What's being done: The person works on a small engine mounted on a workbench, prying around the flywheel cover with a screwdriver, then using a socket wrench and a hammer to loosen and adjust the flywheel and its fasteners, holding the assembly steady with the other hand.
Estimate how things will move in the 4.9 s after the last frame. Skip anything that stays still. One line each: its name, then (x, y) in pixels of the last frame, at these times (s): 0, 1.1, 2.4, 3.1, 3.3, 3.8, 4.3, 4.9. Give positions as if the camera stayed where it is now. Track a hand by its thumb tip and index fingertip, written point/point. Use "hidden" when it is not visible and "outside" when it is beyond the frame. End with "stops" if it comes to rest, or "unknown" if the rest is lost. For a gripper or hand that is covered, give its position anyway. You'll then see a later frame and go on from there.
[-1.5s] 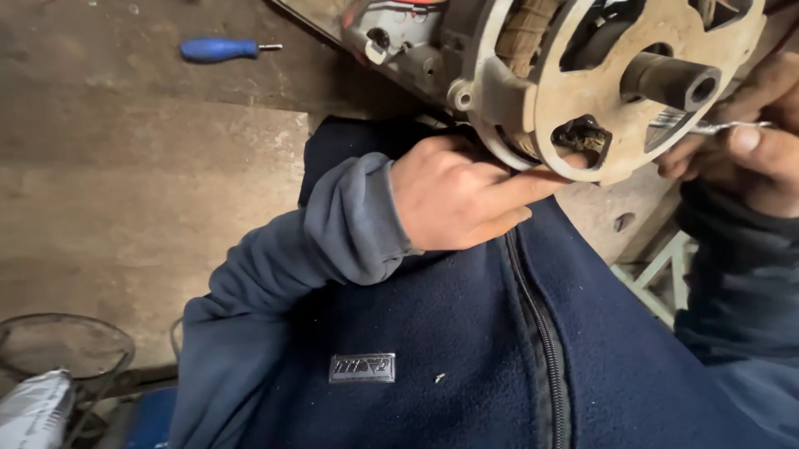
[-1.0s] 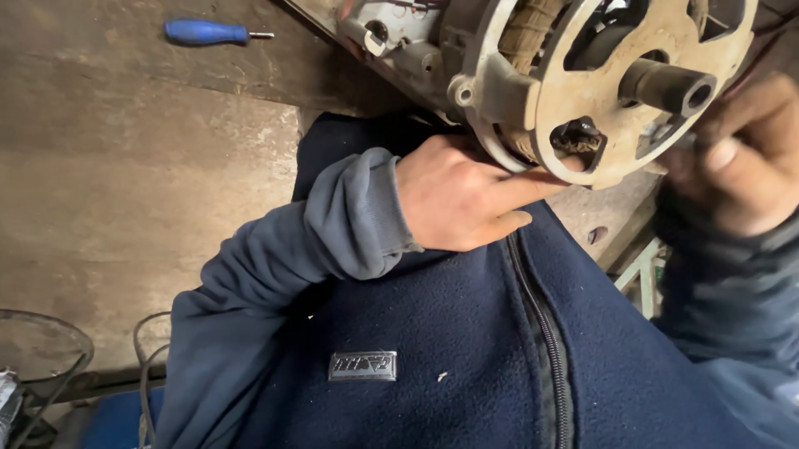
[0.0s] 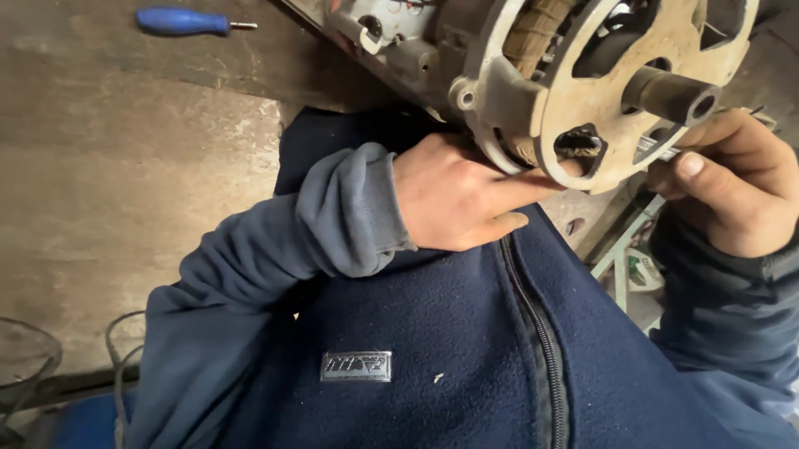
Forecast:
steel combination wrench: (667, 152) (667, 161) (621, 199) (651, 191) (667, 169) (696, 143) (703, 105) (698, 82)
left hand: (515, 225)/(557, 178) (516, 216)/(573, 175) (516, 210)/(572, 173) (523, 221)/(552, 175) (517, 237)/(541, 178) (528, 251)/(527, 183) (537, 239)/(512, 212) (507, 192)/(518, 150)
right hand: (692, 158)/(678, 154) (699, 167)/(686, 159) (635, 220)/(647, 188) (675, 199)/(695, 189) (716, 185)/(719, 179) (732, 161)/(729, 139) (739, 103)/(711, 93) (748, 62)/(706, 62)

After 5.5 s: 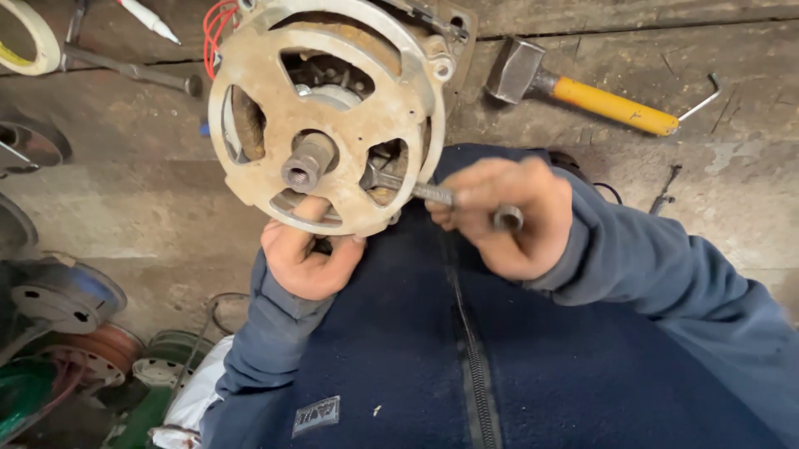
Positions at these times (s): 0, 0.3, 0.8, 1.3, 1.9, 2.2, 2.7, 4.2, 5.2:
steel combination wrench: (433, 193) (419, 221) (450, 193) (428, 130) (429, 218) (449, 149) (439, 157) (426, 227) (435, 134)
right hand: (466, 212)/(471, 193) (440, 271)/(445, 243) (491, 218)/(493, 207) (453, 115)/(451, 99) (453, 264)/(466, 236) (491, 145)/(482, 132) (473, 151)/(464, 136) (445, 261)/(446, 239) (458, 131)/(464, 99)

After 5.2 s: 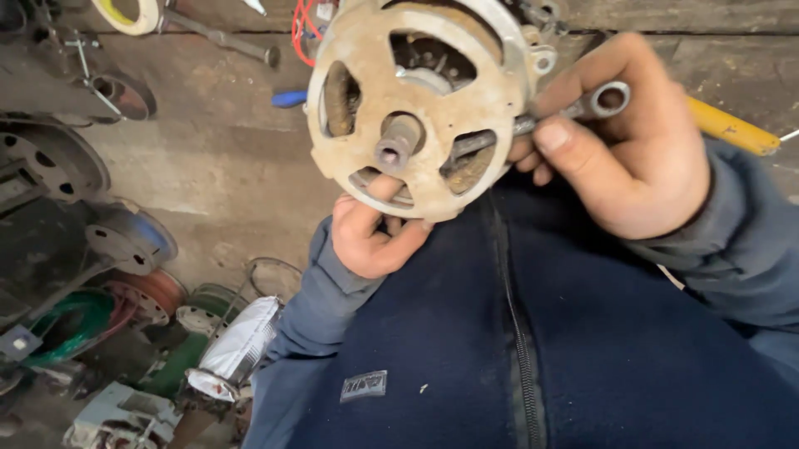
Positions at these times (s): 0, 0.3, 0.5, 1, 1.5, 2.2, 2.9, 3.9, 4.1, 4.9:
steel combination wrench: (527, 125) (528, 138) (517, 133) (503, 199) (550, 231) (500, 195) (518, 205) hidden hidden hidden
club hammer with yellow handle: (699, 114) (699, 114) (699, 114) (699, 114) (699, 114) (699, 114) (699, 114) (699, 114) (699, 114) (611, 221)
left hand: (427, 217)/(419, 177) (420, 219)/(416, 176) (423, 217)/(421, 195) (415, 219)/(406, 208) (397, 224)/(380, 178) (349, 173)/(307, 130) (363, 180)/(314, 143) (380, 221)/(328, 165) (382, 246)/(282, 167) (437, 220)/(365, 123)
right hand: (554, 125)/(565, 92) (552, 140)/(558, 114) (542, 132)/(544, 109) (520, 219)/(530, 203) (581, 280)/(577, 253) (473, 202)/(482, 178) (489, 194)/(484, 200) unknown

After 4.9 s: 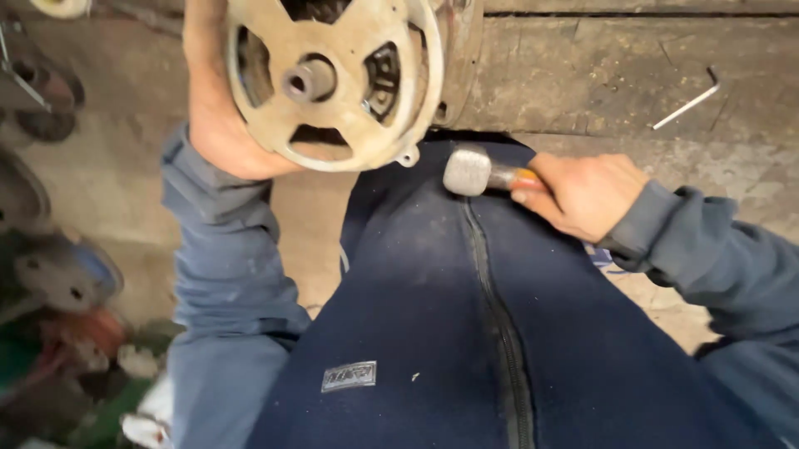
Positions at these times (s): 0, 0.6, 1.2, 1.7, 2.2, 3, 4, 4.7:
club hammer with yellow handle: (531, 182) (493, 205) (503, 208) (495, 207) (483, 240) (489, 222) (311, 210) (295, 210)
left hand: (349, 164)/outside (347, 155)/(198, 41) (335, 166)/(198, 48) (335, 159)/(207, 50) (332, 151)/(217, 57) (335, 158)/(222, 70) unknown
right hand: (519, 191)/(545, 175) (480, 218)/(508, 213) (487, 223)/(515, 219) (482, 223)/(512, 222) (466, 244)/(494, 238) (478, 236)/(502, 234) (294, 215)/(322, 205) (267, 222)/(296, 214)

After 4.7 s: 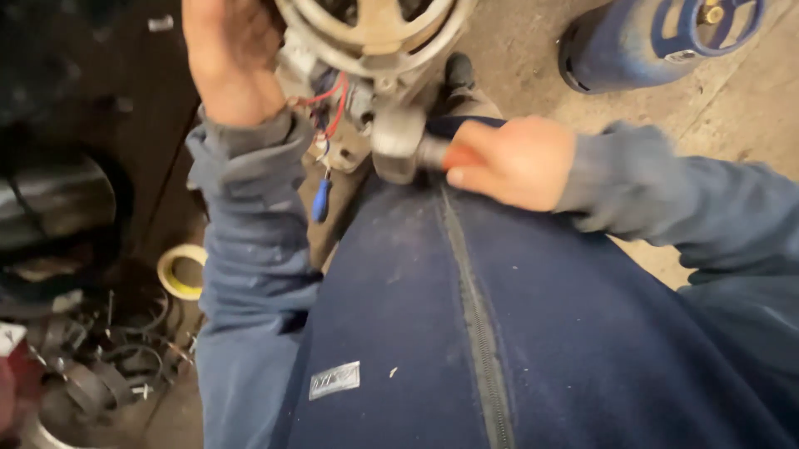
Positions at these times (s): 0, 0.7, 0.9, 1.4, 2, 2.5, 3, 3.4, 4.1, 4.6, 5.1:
club hammer with yellow handle: (462, 157) (486, 169) (482, 171) (387, 173) (296, 130) (291, 117) (303, 118) (552, 127) outside outside outside
left hand: outside/(235, 8) (240, 39)/(257, 43) (246, 61)/(255, 60) unknown
right hand: (457, 187)/(466, 169) (475, 191)/(485, 176) (470, 190)/(474, 164) (372, 199)/(372, 173) (254, 133)/(267, 138) (230, 95)/(245, 100) (252, 97)/(258, 94) (538, 172)/(511, 110) outside outside outside

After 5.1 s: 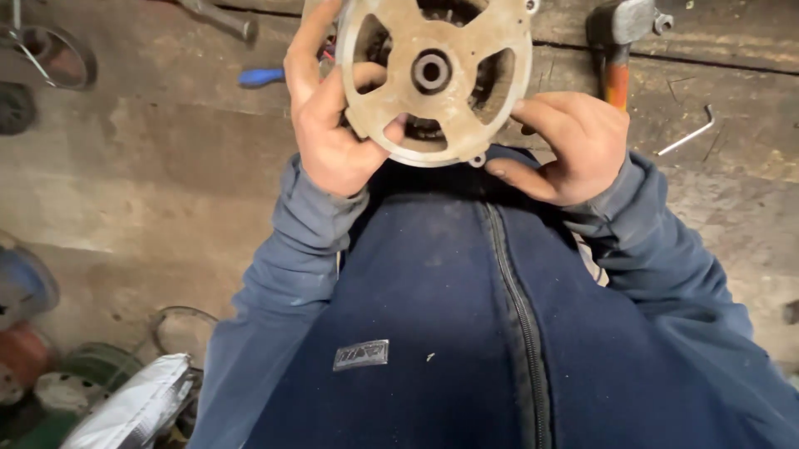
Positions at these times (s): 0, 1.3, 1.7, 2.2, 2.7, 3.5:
left hand: (408, 117)/(379, 76) (416, 129)/(384, 83) (413, 137)/(386, 84) (409, 130)/(371, 53) (406, 134)/(380, 63) (412, 136)/(386, 82)
right hand: (490, 156)/(514, 105) (517, 141)/(522, 102) (523, 138)/(525, 101) (530, 92)/(531, 52) (554, 38)/outside unknown

